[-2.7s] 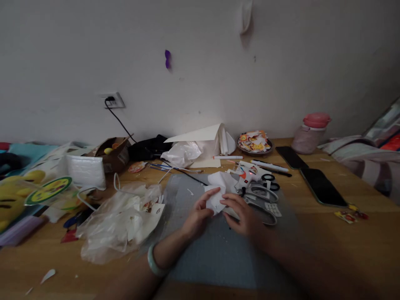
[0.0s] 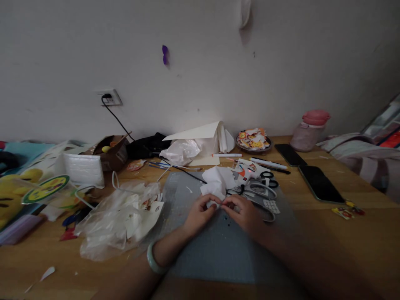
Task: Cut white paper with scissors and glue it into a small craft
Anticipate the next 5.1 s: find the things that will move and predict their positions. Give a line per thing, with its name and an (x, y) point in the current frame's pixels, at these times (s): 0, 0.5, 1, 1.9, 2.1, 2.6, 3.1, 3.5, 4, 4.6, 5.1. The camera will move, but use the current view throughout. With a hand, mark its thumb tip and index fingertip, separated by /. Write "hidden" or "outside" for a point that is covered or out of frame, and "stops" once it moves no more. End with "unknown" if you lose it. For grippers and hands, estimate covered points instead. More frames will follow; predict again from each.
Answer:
small white paper square: hidden hidden hidden hidden (219, 206) (225, 198) (226, 193) (224, 195) (236, 183) (220, 203) (220, 204)
left hand: (216, 206)/(221, 205) (220, 206)/(221, 207) (223, 207)/(219, 211) (223, 208)/(218, 211) (223, 212)/(221, 200) (222, 209)/(220, 191) (215, 200)/(218, 189) (221, 203)/(215, 188) (219, 203)/(213, 189) (221, 211)/(221, 189) (222, 214)/(224, 190)
right hand: (222, 205)/(222, 208) (223, 204)/(222, 205) (222, 207)/(222, 208) (226, 199)/(228, 203) (226, 201)/(229, 206) (232, 195)/(234, 199) (233, 193)/(233, 197) (231, 196)/(233, 201) (242, 185)/(243, 193) (228, 203)/(230, 206) (229, 202)/(231, 205)

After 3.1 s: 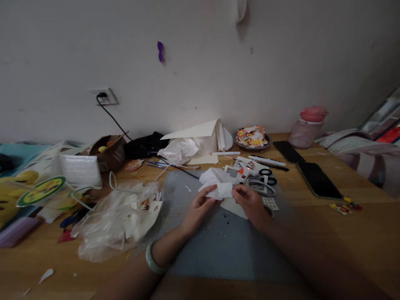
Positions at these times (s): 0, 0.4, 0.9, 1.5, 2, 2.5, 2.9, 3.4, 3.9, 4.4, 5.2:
small white paper square: (225, 191) (223, 194) (234, 181) (219, 201) stops
left hand: (214, 198)/(216, 187) (220, 202)/(213, 186) (218, 202)/(212, 188) (220, 210)/(220, 187) (220, 212)/(222, 188) (219, 209)/(221, 188) (219, 210)/(221, 188) (221, 207)/(222, 193) (221, 208)/(222, 191) (221, 207)/(223, 193) (216, 203)/(221, 191)
right hand: (231, 191)/(232, 196) (230, 194)/(232, 199) (240, 183)/(242, 190) (227, 201)/(229, 204) (228, 200)/(230, 203) (228, 199)/(229, 202) (228, 198)/(230, 202) (227, 201)/(229, 206) (226, 202)/(228, 205) (227, 201)/(228, 205) (228, 196)/(230, 200)

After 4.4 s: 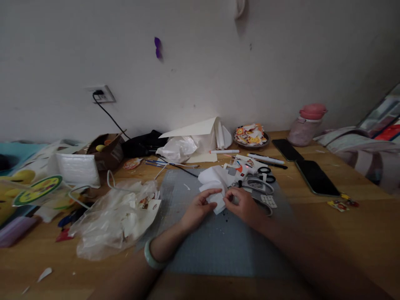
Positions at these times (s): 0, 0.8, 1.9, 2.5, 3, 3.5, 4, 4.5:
white paper sheet: (212, 180) (213, 182) (201, 171) (200, 171) (202, 175) stops
large grey-handled scissors: (255, 193) (255, 193) (247, 194) (245, 191) stops
black charging cable: (190, 172) (190, 172) (190, 172) (219, 171) (222, 175) stops
left hand: (220, 205)/(222, 191) (215, 201)/(220, 189) (196, 184)/(198, 176) (200, 185)/(202, 177) (203, 189)/(206, 178) (204, 189)/(204, 180) stops
right hand: (226, 199)/(227, 203) (227, 194)/(228, 198) (252, 195)/(249, 187) (233, 164)/(231, 160) (256, 194)/(251, 188) (248, 197)/(249, 187) stops

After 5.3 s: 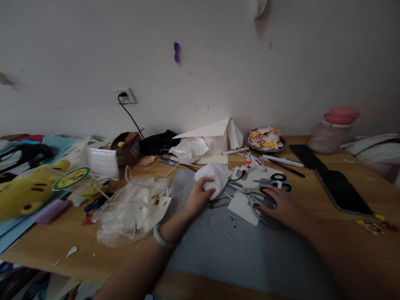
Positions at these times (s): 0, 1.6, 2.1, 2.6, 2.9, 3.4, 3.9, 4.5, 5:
white paper sheet: (212, 178) (208, 170) (208, 170) (209, 171) (208, 169) (210, 173) stops
large grey-handled scissors: (254, 197) (262, 204) (258, 204) (252, 205) (242, 205) (239, 206) stops
left hand: (214, 190)/(213, 183) (205, 182)/(201, 169) (205, 182)/(200, 169) (206, 183)/(206, 173) (201, 178)/(197, 167) (211, 183)/(206, 171) (213, 186)/(208, 172) (212, 185)/(205, 170) (210, 184)/(203, 168)
right hand: (259, 204)/(259, 192) (269, 207)/(267, 207) (268, 207)/(259, 212) (269, 226)/(241, 218) (262, 217)/(243, 222) (259, 220)/(241, 222) (257, 221)/(240, 221) (256, 223)/(239, 223) (256, 230)/(239, 222)

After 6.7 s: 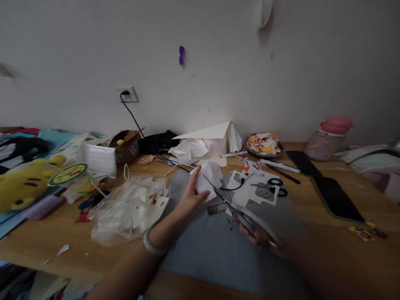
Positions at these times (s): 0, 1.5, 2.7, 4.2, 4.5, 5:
left hand: (212, 190)/(201, 165) (210, 189)/(201, 182) (211, 192)/(210, 184) (212, 192)/(205, 170) (211, 193)/(203, 169) (206, 191)/(201, 165)

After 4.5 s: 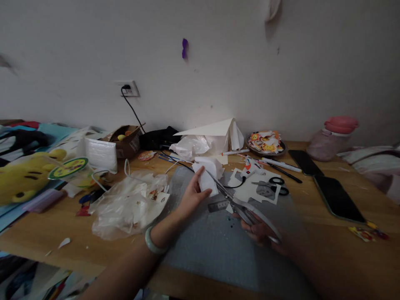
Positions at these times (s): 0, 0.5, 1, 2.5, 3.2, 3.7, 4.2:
white paper sheet: (209, 172) (209, 168) (213, 170) (219, 179) (230, 188) (230, 190) (233, 193)
large grey-handled scissors: (236, 206) (236, 206) (238, 209) (238, 216) stops
left hand: (213, 190)/(204, 167) (207, 188)/(203, 162) (206, 196)/(209, 166) (199, 209)/(213, 176) (206, 209)/(219, 182) (204, 208)/(218, 181) (206, 215)/(222, 187)
right hand: (253, 229)/(237, 220) (251, 227)/(234, 218) (260, 221)/(235, 219) (258, 225)/(239, 231) (262, 231)/(240, 233) (250, 237)/(238, 233) (257, 241)/(235, 232)

